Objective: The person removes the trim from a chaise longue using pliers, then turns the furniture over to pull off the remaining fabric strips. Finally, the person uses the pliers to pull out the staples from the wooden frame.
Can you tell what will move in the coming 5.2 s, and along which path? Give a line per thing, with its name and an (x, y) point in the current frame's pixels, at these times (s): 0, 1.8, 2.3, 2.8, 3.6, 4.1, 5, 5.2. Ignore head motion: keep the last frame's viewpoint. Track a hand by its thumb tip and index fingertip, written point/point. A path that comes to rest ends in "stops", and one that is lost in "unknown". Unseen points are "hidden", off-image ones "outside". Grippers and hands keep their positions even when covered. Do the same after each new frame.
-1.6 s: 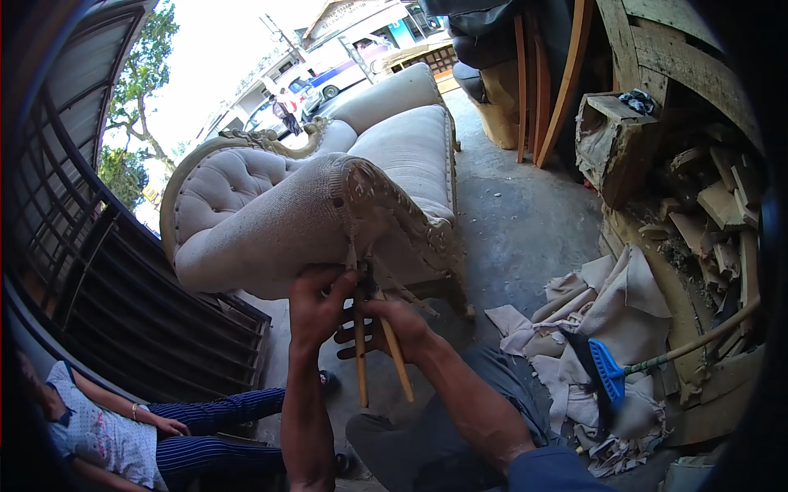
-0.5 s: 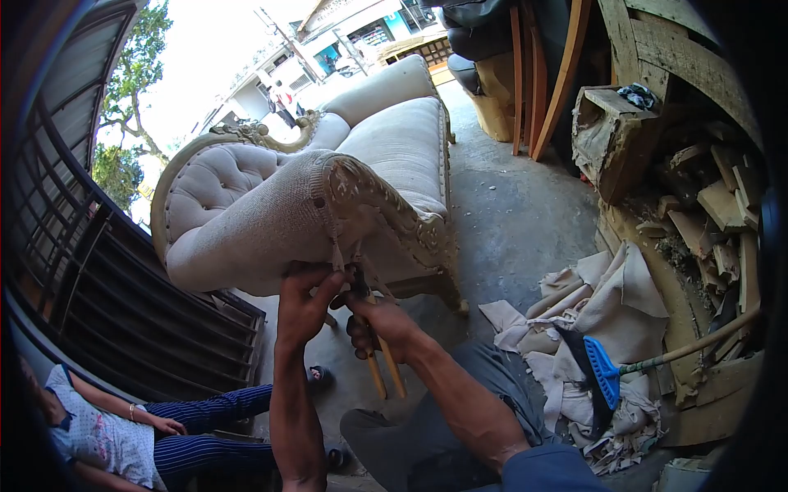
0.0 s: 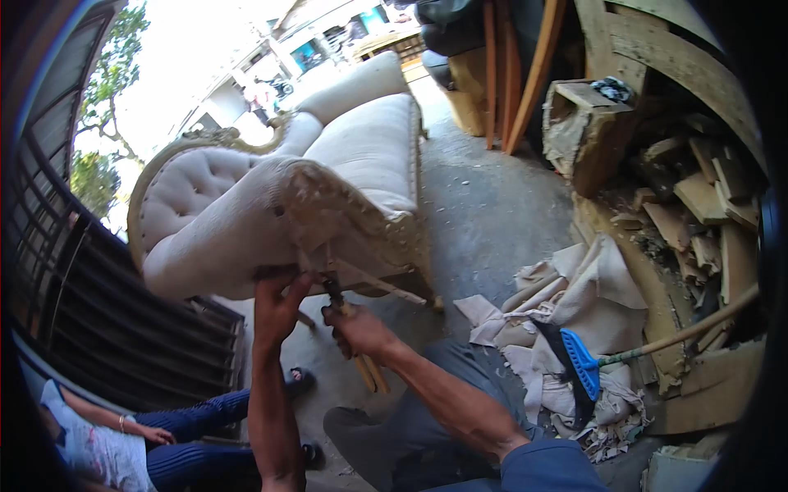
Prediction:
orange-handled pliers: hidden hidden hidden hidden (345, 292) (355, 271) (353, 287) (344, 284)
long studded fabric trim strip: (303, 256) hidden hidden hidden (306, 248) (320, 247) (318, 248) (314, 255)

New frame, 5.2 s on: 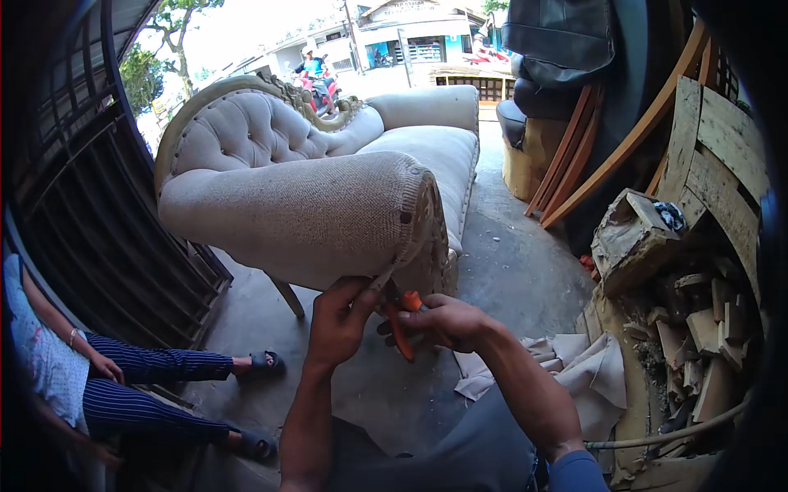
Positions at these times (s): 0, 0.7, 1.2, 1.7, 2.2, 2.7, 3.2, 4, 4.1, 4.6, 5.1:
orange-handled pliers: (403, 307) (407, 309) (405, 316) (441, 317) (441, 324) (410, 305) (369, 378) (463, 338) (483, 349) (546, 324) (495, 340)
long studded fabric trim strip: (392, 269) (390, 270) (396, 268) (397, 292) (389, 283) (392, 282) (362, 316) (475, 281) (497, 278) (565, 256) (539, 267)
thin beige fabric trim strip: hidden hidden hidden hidden hidden hidden hidden hidden hidden (530, 273) (513, 257)
left hand: (371, 291)/(377, 284) (374, 292)/(381, 284) (381, 294)/(384, 292) (384, 312)/(387, 293) (378, 305)/(377, 286) (382, 307)/(384, 290) (362, 205)/(366, 169) (462, 173)/(449, 149) (516, 160)/(505, 145) (504, 272)/(518, 259) (492, 263)/(493, 251)
right hand: (400, 311)/(386, 313) (398, 322)/(404, 328) (398, 330)/(391, 325) (437, 340)/(441, 319) (441, 348)/(436, 325) (400, 316)/(395, 307) (366, 404)/(364, 400) (466, 363)/(457, 352) (483, 372)/(471, 358) (551, 343)/(534, 322) (493, 358)/(493, 343)

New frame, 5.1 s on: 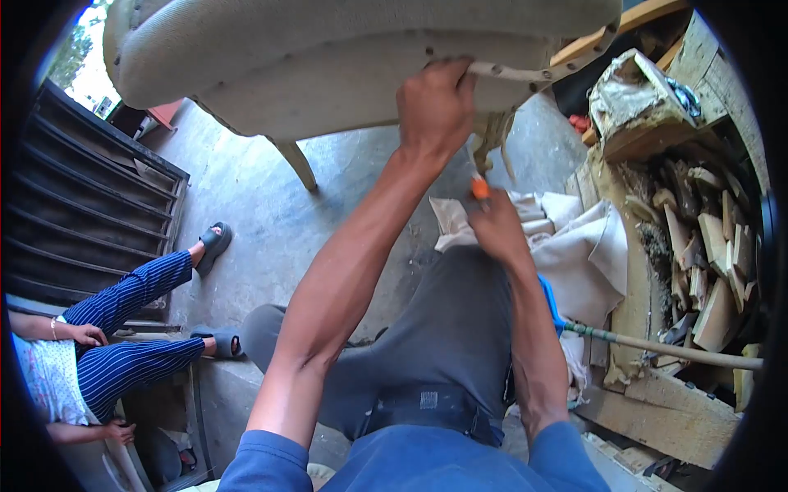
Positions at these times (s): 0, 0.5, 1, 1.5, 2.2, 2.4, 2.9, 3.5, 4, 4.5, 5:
orange-handled pliers: (479, 186) (450, 183) (415, 182) (375, 181) (386, 250) (363, 244) (267, 122) (242, 210) (213, 223) (399, 218) (536, 250)
thin beige fabric trim strip: (499, 71) (512, 61) (498, 65) (363, 144) (360, 205) (305, 210) (279, 224) (230, 156) (209, 163) (247, 162) (247, 162)
left hand: (470, 77)/(469, 63) (492, 56)/(487, 38) (487, 60)/(485, 43) outside (278, 104)/(288, 119) (245, 131)/(264, 141) (239, 133)/(256, 148) (162, 8)/outside (160, 22)/(167, 4) (139, 41)/(151, 14) (115, 71)/(121, 54)
right hand: (478, 209)/(477, 191) (425, 104)/(435, 92) (422, 89)/(433, 76) (398, 106)/(405, 105) (389, 271)/(397, 243) (361, 266)/(356, 245) (264, 136)/(260, 132) (242, 209)/(241, 206) (219, 193)/(224, 196) (396, 231)/(390, 222) (525, 266)/(524, 232)

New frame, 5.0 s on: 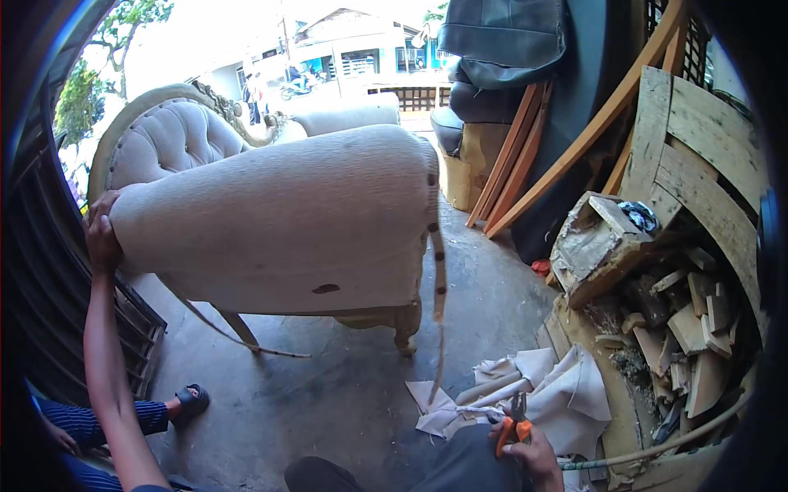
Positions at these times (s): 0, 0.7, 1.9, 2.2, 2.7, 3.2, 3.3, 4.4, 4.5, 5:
orange-handled pliers: (516, 427) (395, 266) (291, 105) (458, 151) (571, 200) (573, 232) (565, 244) (393, 270) (365, 281) (343, 272)
long studded fabric trim strip: (440, 283) (349, 310) (294, 286) (436, 245) (589, 236) (571, 278) (541, 292) hidden hidden hidden
left hand: (105, 213)/(112, 191) (296, 252)/(316, 260) (179, 169)/(154, 192) (183, 171)/(161, 200) (171, 201)/(156, 225) (171, 188)/(155, 215) (172, 206)/(193, 240) (180, 297)/(215, 305) (175, 295)/(207, 302) (186, 236)/(164, 244)
right hand: (508, 444)/(503, 413) (387, 291)/(389, 239) (321, 83)/(321, 111) (469, 145)/(463, 145) (574, 200)/(576, 199) (574, 230)/(572, 230) (563, 239)/(564, 239) (415, 278)/(402, 262) (388, 293)/(379, 275) (351, 279)/(357, 270)

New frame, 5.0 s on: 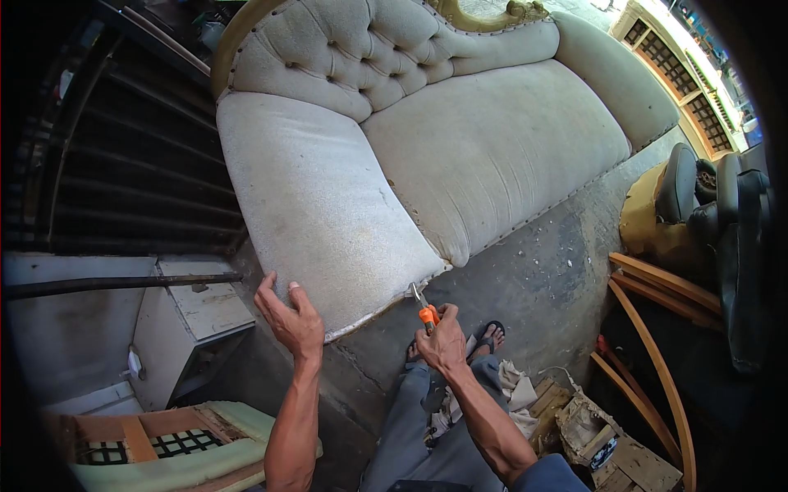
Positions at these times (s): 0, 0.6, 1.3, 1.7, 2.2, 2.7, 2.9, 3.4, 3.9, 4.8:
orange-handled pliers: (427, 314) (491, 314) (431, 296) (469, 299) (634, 267) (551, 262) (541, 254) (480, 257) (467, 273) (489, 278)
short beige fabric trim strip: (414, 290) (414, 290) (402, 303) (432, 292) (460, 266) (465, 277) (473, 280) (461, 283) (455, 279) (476, 277)
left hand: (293, 283)/(272, 274) (301, 291)/(285, 279) (420, 312)/(418, 314) (325, 286)/(310, 284) (307, 274)/(291, 275) (435, 278)/(429, 290) (452, 279)/(457, 281) (458, 288)/(470, 283) (457, 287)/(461, 289) (412, 305)/(409, 304)
right hand: (426, 327)/(438, 319) (499, 329)/(501, 318) (450, 306)/(447, 301) (478, 304)/(471, 286) (610, 271)/(607, 263) (562, 269)/(561, 264) (548, 260)/(547, 255) (489, 268)/(493, 264) (473, 272)/(472, 265) (498, 281)/(493, 275)

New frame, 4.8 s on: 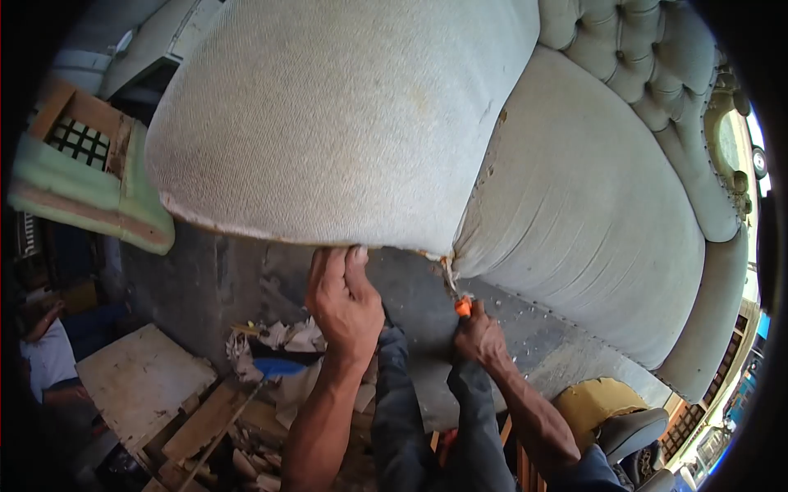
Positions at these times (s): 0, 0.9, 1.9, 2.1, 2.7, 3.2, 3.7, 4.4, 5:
orange-handled pliers: (463, 305) (501, 364) (463, 305) (482, 332) (511, 425) (564, 415) (447, 416) (426, 405) (558, 266)
short beige fabric trim strip: (449, 278) (474, 367) (430, 325) stops
left hand: (356, 240)/(355, 233) (445, 279)/(442, 281) (457, 224)/(466, 208) (455, 228)/(467, 208) (480, 313)/(478, 302) (435, 470)/(425, 462) (334, 400)/(335, 399) (263, 324)/(260, 314) (290, 358)/(284, 350)
right hand: (466, 320)/(470, 307) (500, 380)/(504, 362) (459, 316)/(464, 310) (486, 385)/(485, 375) (503, 438)/(509, 414) (560, 422)/(558, 420) (450, 423)/(455, 417) (424, 415)/(430, 412) (535, 289)/(557, 267)

